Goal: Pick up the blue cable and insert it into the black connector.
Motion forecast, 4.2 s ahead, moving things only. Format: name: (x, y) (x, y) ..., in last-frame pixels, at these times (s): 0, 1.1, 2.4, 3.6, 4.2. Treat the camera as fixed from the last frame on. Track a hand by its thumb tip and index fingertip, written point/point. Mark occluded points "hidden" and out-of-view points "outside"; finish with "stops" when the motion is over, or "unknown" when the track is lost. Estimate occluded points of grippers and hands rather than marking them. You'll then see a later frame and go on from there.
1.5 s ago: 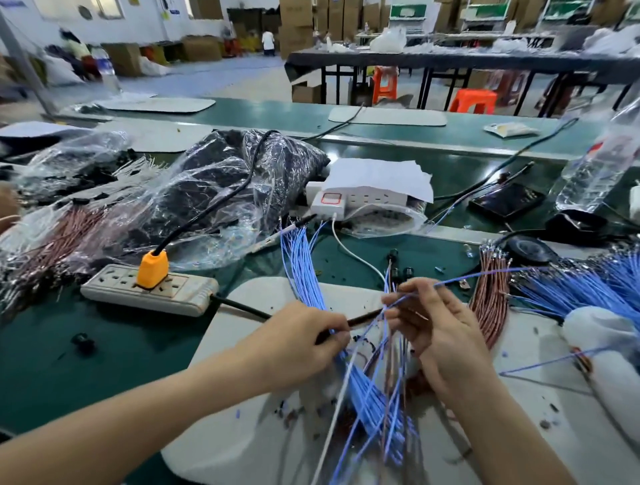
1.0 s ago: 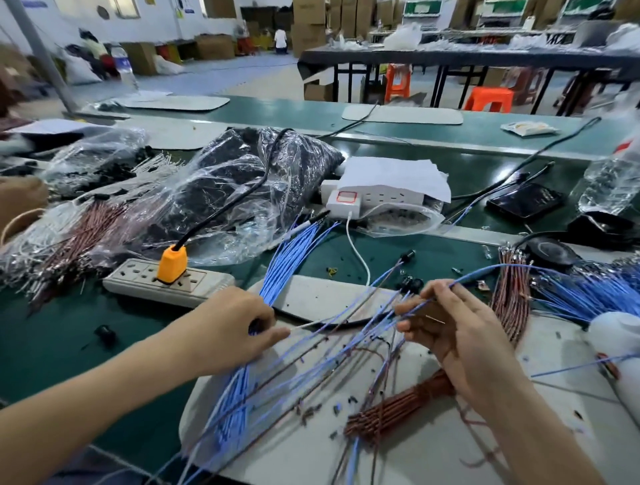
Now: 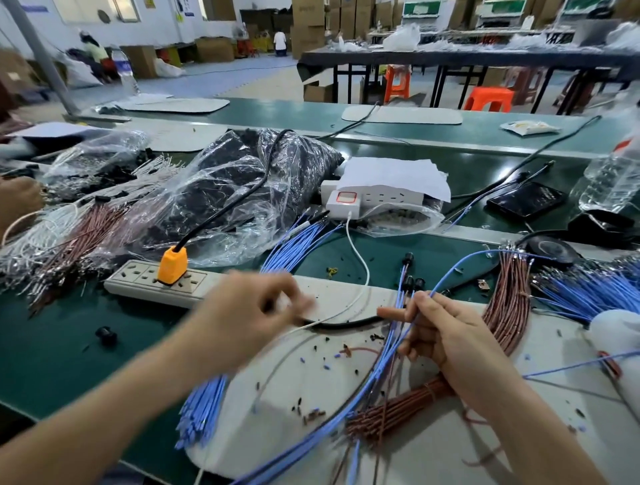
single blue cable: (447, 275) (452, 277) (477, 270) (508, 286) (517, 291)
left hand: (316, 304)/(299, 311) (206, 284)/(192, 267) (406, 292)/(412, 278) (408, 301)/(414, 287) (415, 305)/(424, 276)
right hand: (414, 293)/(411, 321) (420, 292)/(410, 315) (457, 281)/(436, 276) (478, 278)/(460, 251) (453, 273)/(433, 259)

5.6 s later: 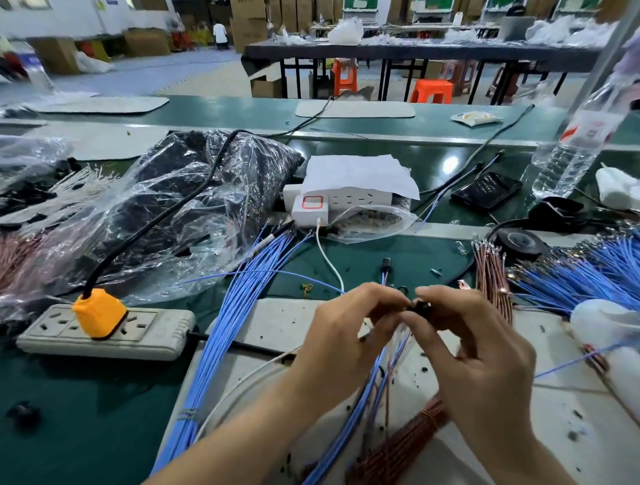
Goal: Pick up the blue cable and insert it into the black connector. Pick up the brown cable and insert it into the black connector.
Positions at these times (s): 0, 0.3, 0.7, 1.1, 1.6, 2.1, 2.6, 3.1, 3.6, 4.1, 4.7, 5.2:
single blue cable: (295, 275) (296, 277) (297, 276) (308, 272) (323, 263) (334, 267) (337, 268) (342, 269) (342, 268) (362, 269) (338, 260) (333, 255)
single blue cable: (615, 346) (615, 346) (615, 346) (615, 346) (615, 346) (615, 346) outside outside (441, 319) (432, 255) outside (619, 256)
small black connector: (420, 309) (410, 317) (408, 317) (406, 319) (409, 312) (386, 304) (391, 308) (396, 315) (389, 314) (319, 264) (393, 316) (383, 308)
left hand: (396, 306)/(401, 296) (394, 316)/(398, 304) (389, 314)/(396, 304) (388, 317)/(398, 306) (403, 314)/(406, 296) (403, 305)/(411, 293) (409, 308)/(416, 296) (418, 317)/(422, 308) (405, 314)/(425, 295) (335, 261)/(332, 244) (394, 324)/(405, 308) (388, 317)/(395, 308)
right hand: (407, 312)/(414, 291) (395, 322)/(408, 302) (394, 321)/(403, 304) (400, 321)/(401, 304) (397, 319)/(409, 307) (518, 311)/(533, 333) (588, 296)/(600, 336) outside (412, 299)/(401, 292) (466, 278)/(464, 268) (514, 270)/(489, 272) (514, 278)/(490, 260)

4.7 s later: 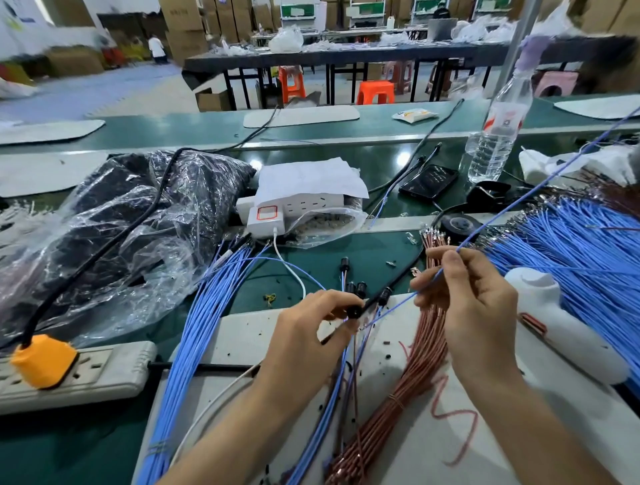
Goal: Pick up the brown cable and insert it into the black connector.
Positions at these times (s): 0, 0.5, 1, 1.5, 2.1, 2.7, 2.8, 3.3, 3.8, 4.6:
single blue cable: (295, 266) (288, 262) (274, 259) (297, 267) (294, 265) (293, 267) (293, 266) (293, 258) (294, 263) (273, 264)
single blue cable: (490, 222) (466, 242) (448, 231) (483, 265) (454, 252) (480, 241) (467, 237) (442, 240) hidden (347, 217)
small black connector: (353, 311) (342, 305) (326, 283) (374, 327) (364, 326) (359, 319) (356, 316) (351, 311) (356, 313) (327, 279)
left hand: (355, 319)/(363, 302) (349, 313)/(352, 304) (336, 290)/(334, 280) (378, 339)/(389, 322) (375, 336)/(379, 324) (369, 328)/(380, 322) (366, 325)/(376, 317) (355, 319)/(376, 300) (359, 322)/(378, 294) (331, 292)/(336, 279)
right hand: (450, 252)/(429, 257) (451, 259)/(428, 246) (448, 247)/(465, 190) (518, 242)/(495, 247) (469, 245)/(454, 241) (470, 243)/(453, 238) (429, 259)/(411, 254) (464, 254)/(444, 260) (415, 274)/(395, 278) (342, 353)/(353, 332)

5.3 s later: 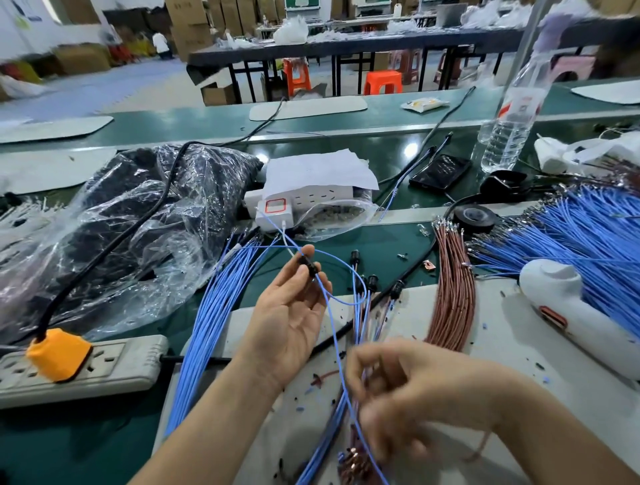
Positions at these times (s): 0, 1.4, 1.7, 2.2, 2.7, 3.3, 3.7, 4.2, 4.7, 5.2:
single blue cable: (337, 259) (319, 247) (312, 244) (313, 246) (313, 246) (314, 246) (312, 250) (312, 255) (319, 251) (321, 253)
single blue cable: (343, 380) (393, 400) (391, 402) (393, 407) (406, 400) (410, 404) (412, 405) (417, 411) stops
small black connector: (307, 266) (369, 295) (371, 299) (374, 303) (374, 304) (372, 299) (369, 299) (374, 308) (378, 306) (379, 312)
left hand: (310, 271)/(320, 250) (369, 299)/(370, 268) (375, 303)/(371, 281) (376, 307)/(372, 289) (374, 305)/(374, 289) (377, 303)/(377, 277) (371, 303)/(370, 291) (379, 315)/(358, 291) (380, 308)/(378, 289) (383, 311)/(384, 292)
right hand: (355, 429)/(363, 399) (361, 313)/(370, 312) (364, 309)/(371, 311) (367, 310)/(368, 309) (372, 309)/(362, 308) (369, 310)/(360, 310) (366, 310)/(354, 307) (365, 315)/(357, 314) (364, 314)/(360, 307) (360, 317)/(358, 314)

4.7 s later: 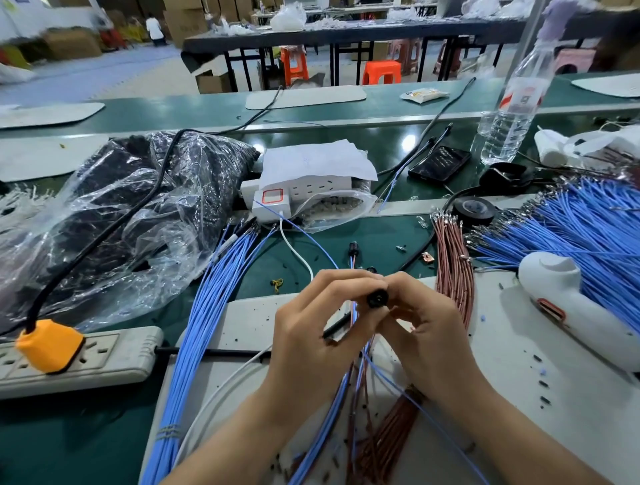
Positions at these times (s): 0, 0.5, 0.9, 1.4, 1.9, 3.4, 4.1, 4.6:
single blue cable: (317, 242) (319, 244) (316, 242) (313, 242) (317, 244) (311, 249) (300, 245) (275, 235)
single blue cable: (415, 403) (419, 406) (415, 402) (415, 400) (419, 405) (407, 402) (402, 397) (407, 401)
small black connector: (377, 298) (378, 305) (368, 291) (379, 291) (385, 295) (378, 298) (376, 285) (337, 264)
left hand: (379, 300)/(377, 281) (382, 303)/(383, 285) (376, 295)/(365, 279) (370, 296)/(359, 295) (375, 297)/(373, 289) (367, 303)/(374, 295) (376, 296)/(372, 267) (337, 267)/(344, 260)
right hand: (362, 306)/(358, 299) (358, 309)/(356, 306) (373, 298)/(372, 265) (364, 298)/(371, 284) (367, 296)/(382, 297) (361, 306)/(371, 295) (374, 288)/(379, 281) (347, 203)/(337, 202)

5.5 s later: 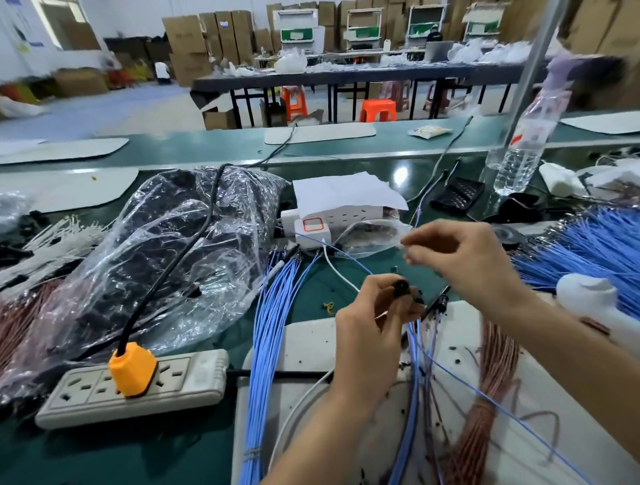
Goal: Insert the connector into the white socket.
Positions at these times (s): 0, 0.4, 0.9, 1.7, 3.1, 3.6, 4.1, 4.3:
single blue cable: (350, 257) (371, 260) (378, 267) (385, 262) (380, 277) (390, 271) (395, 271) (396, 270)
single blue cable: (500, 406) (515, 407) (500, 393) (486, 379) (473, 368) hidden hidden hidden
small black connector: (401, 288) (428, 308) (435, 310) (456, 318) (460, 323) (455, 327) (455, 330) (455, 333)
tiny metal part: (402, 246) (464, 303) (454, 304) (448, 301) (460, 306) (456, 309) (452, 312) hidden
left hand: (403, 295)/(409, 285) (426, 321)/(442, 300) (435, 318)/(441, 298) (455, 325)/(447, 278) (448, 328)/(452, 325) (454, 325)/(451, 324) (450, 323)/(453, 327) (450, 323)/(448, 331)
right hand: (404, 254)/(400, 244) (476, 306)/(468, 291) (463, 308)/(455, 305) (447, 328)/(446, 304) (454, 325)/(460, 310) (449, 326)/(444, 313) (449, 328)/(446, 317) (448, 329)/(444, 319)

